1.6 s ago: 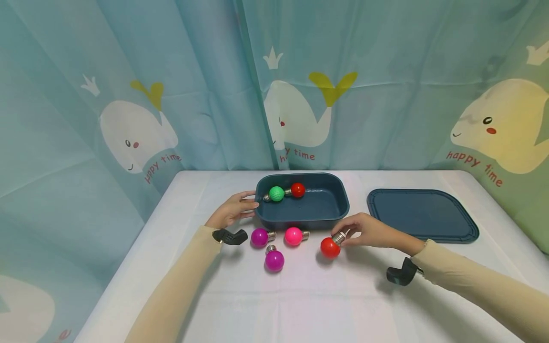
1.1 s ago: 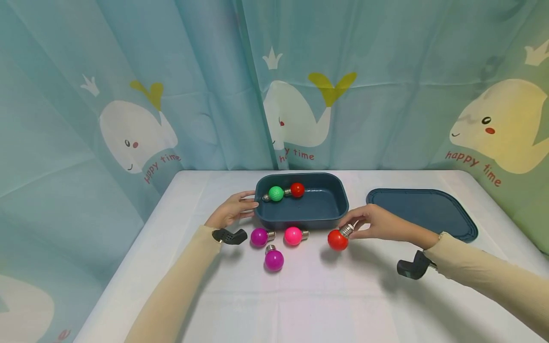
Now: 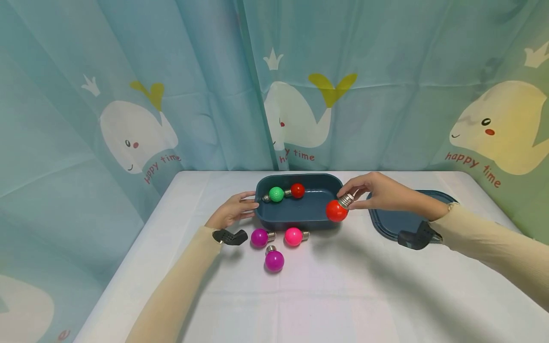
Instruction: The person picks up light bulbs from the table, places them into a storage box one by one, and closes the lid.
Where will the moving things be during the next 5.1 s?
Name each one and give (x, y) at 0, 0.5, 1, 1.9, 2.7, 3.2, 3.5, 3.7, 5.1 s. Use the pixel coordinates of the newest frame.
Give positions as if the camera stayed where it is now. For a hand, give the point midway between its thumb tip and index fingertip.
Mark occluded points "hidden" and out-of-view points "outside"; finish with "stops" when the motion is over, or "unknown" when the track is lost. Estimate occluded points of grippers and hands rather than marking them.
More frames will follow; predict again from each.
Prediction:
red light bulb: (338, 210) (330, 193) (323, 185) (300, 189) (293, 196) (291, 200) (292, 203) (293, 203) (276, 212)
right hand: (344, 205) (336, 188) (327, 180) (306, 183) (296, 191) (295, 196) (296, 197) (296, 198) (279, 206)

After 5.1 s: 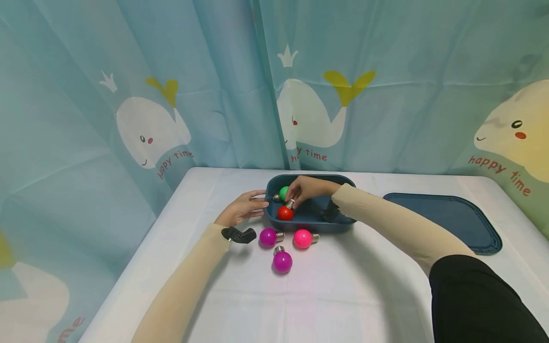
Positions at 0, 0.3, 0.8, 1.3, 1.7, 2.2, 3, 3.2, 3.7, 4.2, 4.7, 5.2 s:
right hand: (290, 206) (287, 209) (289, 212) (288, 211) (291, 208) (299, 201) (317, 203) (322, 206) (329, 222) (329, 237) (322, 243) (317, 243)

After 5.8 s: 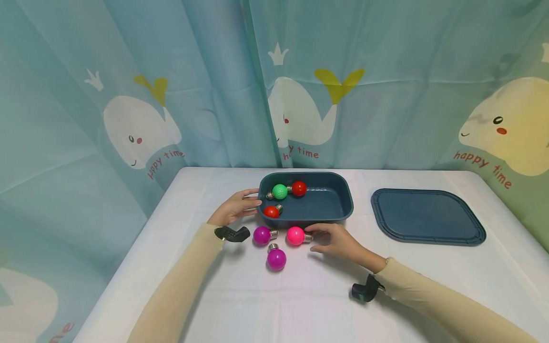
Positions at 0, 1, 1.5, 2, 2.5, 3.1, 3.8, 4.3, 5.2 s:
pink light bulb: (297, 236) (298, 244) (299, 244) (300, 245) (303, 247) (314, 245) (334, 229) (336, 213) (313, 197)
right hand: (307, 242) (306, 246) (305, 246) (308, 245) (311, 245) (322, 243) (343, 228) (345, 212) (320, 192)

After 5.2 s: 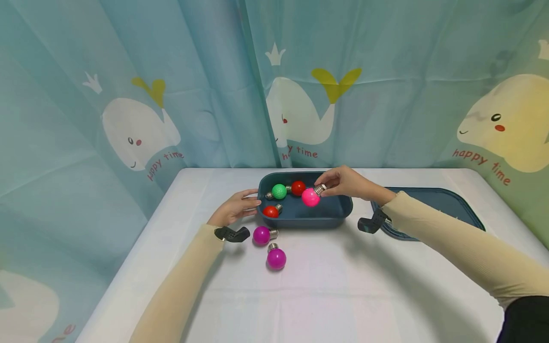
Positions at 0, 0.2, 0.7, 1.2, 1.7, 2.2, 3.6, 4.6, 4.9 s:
pink light bulb: (312, 196) (307, 192) (296, 194) (291, 202) (291, 211) stops
right hand: (319, 192) (313, 187) (300, 188) (294, 195) (294, 204) (293, 207) (297, 206) (316, 199) (321, 199)

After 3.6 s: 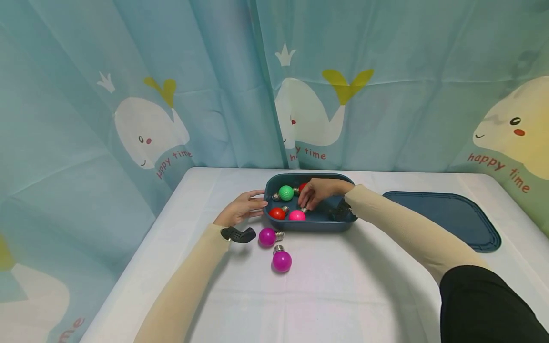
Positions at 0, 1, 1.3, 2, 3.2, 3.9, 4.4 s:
right hand: (304, 208) (323, 201) (329, 202) (324, 211) (288, 253) (275, 265) (283, 261)

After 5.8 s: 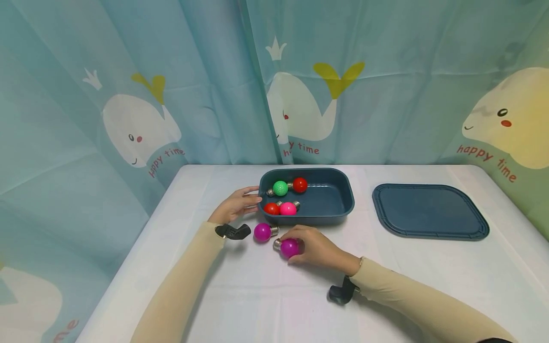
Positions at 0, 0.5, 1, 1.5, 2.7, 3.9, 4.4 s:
purple light bulb: (288, 248) (295, 242) (302, 239) (315, 230) (336, 190) (317, 193) (312, 204)
right hand: (284, 253) (294, 244) (301, 242) (316, 233) (336, 192) (316, 193) (312, 203)

